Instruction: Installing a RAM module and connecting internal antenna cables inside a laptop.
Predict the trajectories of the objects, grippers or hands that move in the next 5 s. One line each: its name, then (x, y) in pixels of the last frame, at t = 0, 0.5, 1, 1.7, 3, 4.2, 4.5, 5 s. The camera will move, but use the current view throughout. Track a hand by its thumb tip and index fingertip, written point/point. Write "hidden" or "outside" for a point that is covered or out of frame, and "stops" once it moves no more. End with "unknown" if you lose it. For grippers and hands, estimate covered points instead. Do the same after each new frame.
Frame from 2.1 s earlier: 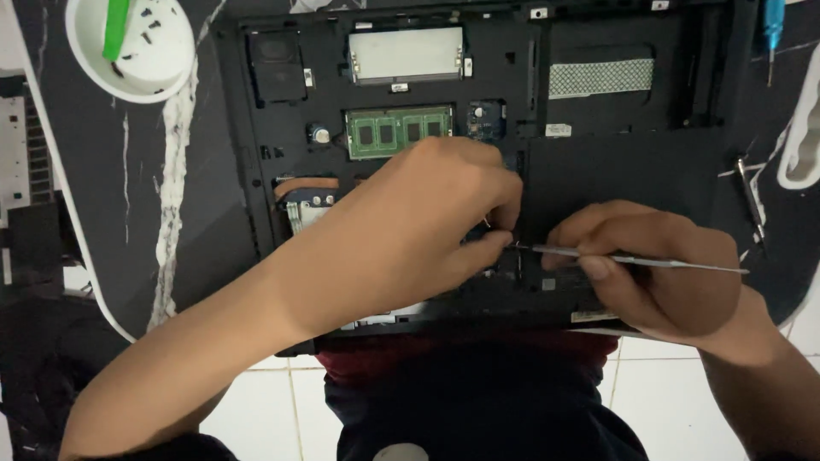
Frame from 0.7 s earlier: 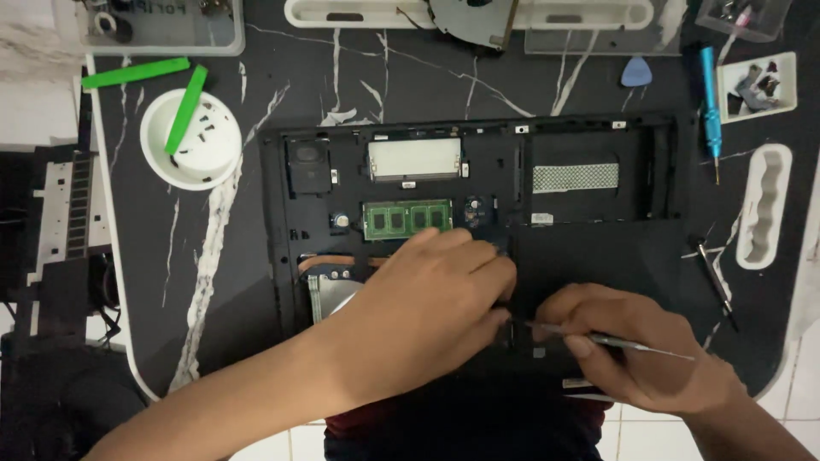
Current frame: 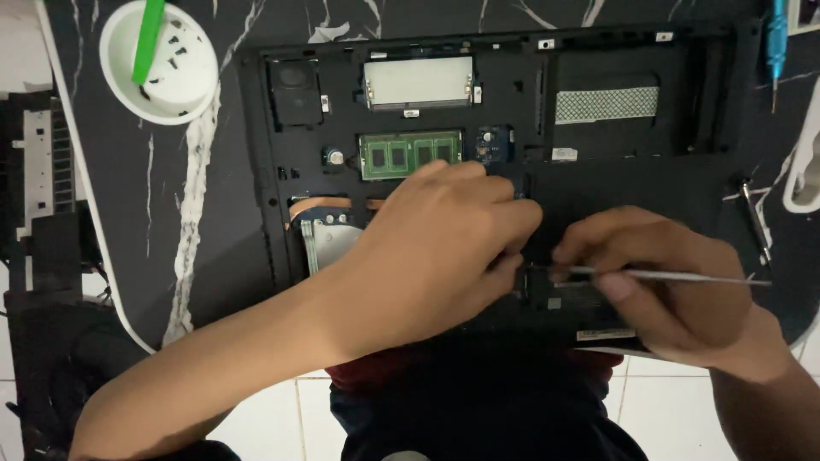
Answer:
thin metal spudger: (651, 274) (650, 261) (650, 259) (648, 252) (641, 243) (637, 241) stops
thin antenna cables: hidden (501, 243) (506, 249) (513, 263) hidden (517, 265) (509, 260) (515, 265)
left hand: (509, 252)/(500, 255) (500, 250)/(517, 251) (480, 231)/(501, 244) (486, 249)/(495, 257) (492, 243)/(514, 258) (495, 234)/(516, 256) (473, 232)/(495, 257) (518, 221)/(481, 256)
right hand: (607, 273)/(587, 281) (595, 272)/(601, 255) (590, 269)/(595, 257) (588, 266)/(596, 255) (585, 256)/(591, 246) (584, 254)/(591, 243) (581, 253)/(588, 243) (583, 256)/(585, 253)

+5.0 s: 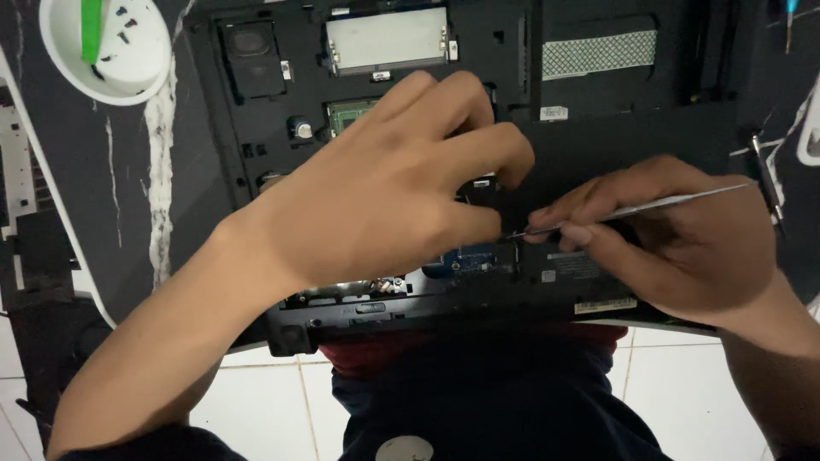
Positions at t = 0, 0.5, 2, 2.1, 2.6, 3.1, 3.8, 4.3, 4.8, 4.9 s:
thin antenna cables: (500, 237) (467, 206) (498, 231) (497, 232) (497, 225) (496, 216) (500, 221) (500, 220) (494, 214) (493, 211)
left hand: (502, 190)/(463, 229) (490, 183)/(449, 232) (478, 155)/(457, 213) (487, 149)/(457, 210) (506, 205)/(500, 187) (482, 225)/(500, 195) (489, 204)/(501, 203) (490, 213)/(500, 203) (498, 144)/(490, 183) (491, 130)/(478, 177)

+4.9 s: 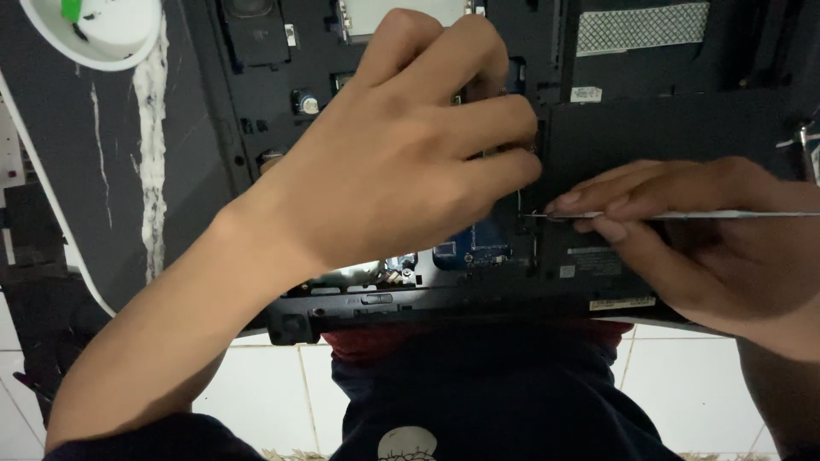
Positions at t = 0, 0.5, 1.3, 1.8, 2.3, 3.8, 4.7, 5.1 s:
thin metal spudger: (679, 215) (682, 214) (677, 216) (677, 211) (674, 207) (683, 201) (716, 192) (694, 189)
thin antenna cables: (520, 202) (520, 197) (514, 195) (522, 191) (519, 198) (530, 195) (523, 169) (523, 169)
left hand: (524, 111)/(505, 164) (507, 91)/(486, 155) (495, 96)/(455, 161) (517, 98)/(485, 150) (521, 134)/(494, 148) (536, 159)/(509, 146) (496, 166)/(538, 99) (463, 194)/(484, 130)
right hand: (608, 234)/(612, 203) (614, 231)/(622, 205) (610, 228)/(606, 207) (610, 220)/(606, 205) (622, 215)/(618, 195) (607, 213)/(623, 195) (639, 194)/(659, 176) (625, 198)/(640, 177)

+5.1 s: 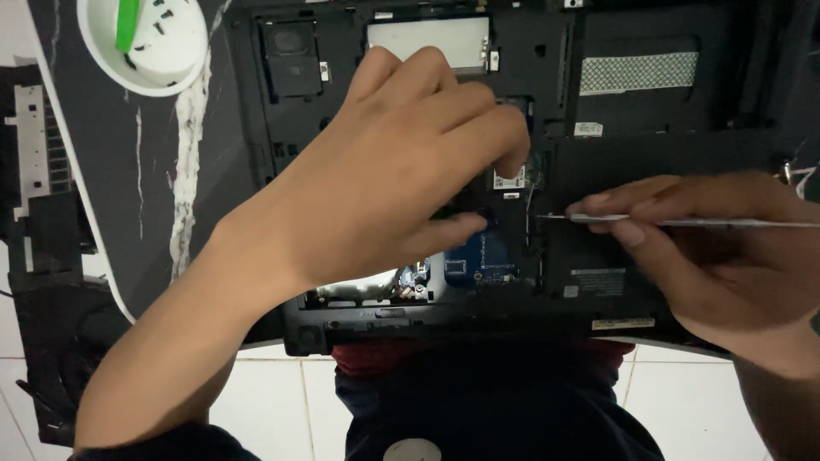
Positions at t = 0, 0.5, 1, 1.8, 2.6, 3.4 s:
thin metal spudger: (685, 222) (680, 219) (681, 215) (622, 147) (618, 140) (614, 171)
thin antenna cables: (530, 196) (534, 193) (530, 202) (529, 192) (536, 181) (547, 189)
left hand: (474, 219)/(497, 165) (505, 161)/(550, 152) (527, 182)/(516, 156) (497, 182)/(485, 164) (523, 173)/(498, 157) (521, 147)/(507, 155)
right hand: (623, 227)/(637, 209) (615, 210)/(616, 213) (630, 203)/(638, 209) (567, 183)/(568, 141) (548, 178)/(560, 162) (564, 191)/(547, 155)

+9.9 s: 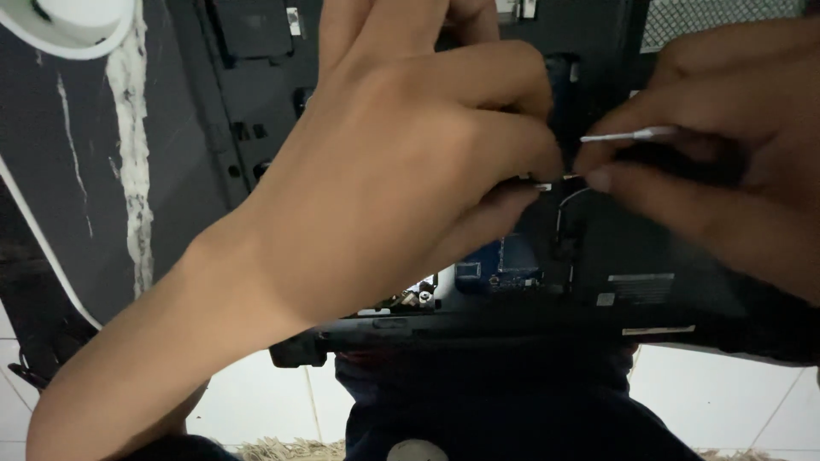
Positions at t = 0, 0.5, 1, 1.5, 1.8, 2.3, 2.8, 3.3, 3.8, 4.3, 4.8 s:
thin metal spudger: hidden hidden hidden (725, 192) (718, 181) (718, 186) (721, 193) (720, 189) (731, 184) (730, 174) (730, 169)
thin antenna cables: (575, 192) (580, 193) (578, 183) (557, 223) (551, 236) (567, 170) (568, 178) (565, 173) (563, 172) (568, 167) (566, 164)
left hand: (544, 148)/(530, 177) (526, 148)/(501, 162) (535, 189)/(528, 200) (541, 209)/(547, 195) (535, 187)/(543, 211) (532, 216)/(515, 251) (528, 230)/(517, 244) (537, 243)/(512, 241) (530, 246)/(507, 248) (546, 242)/(515, 244) (538, 245)/(512, 252)

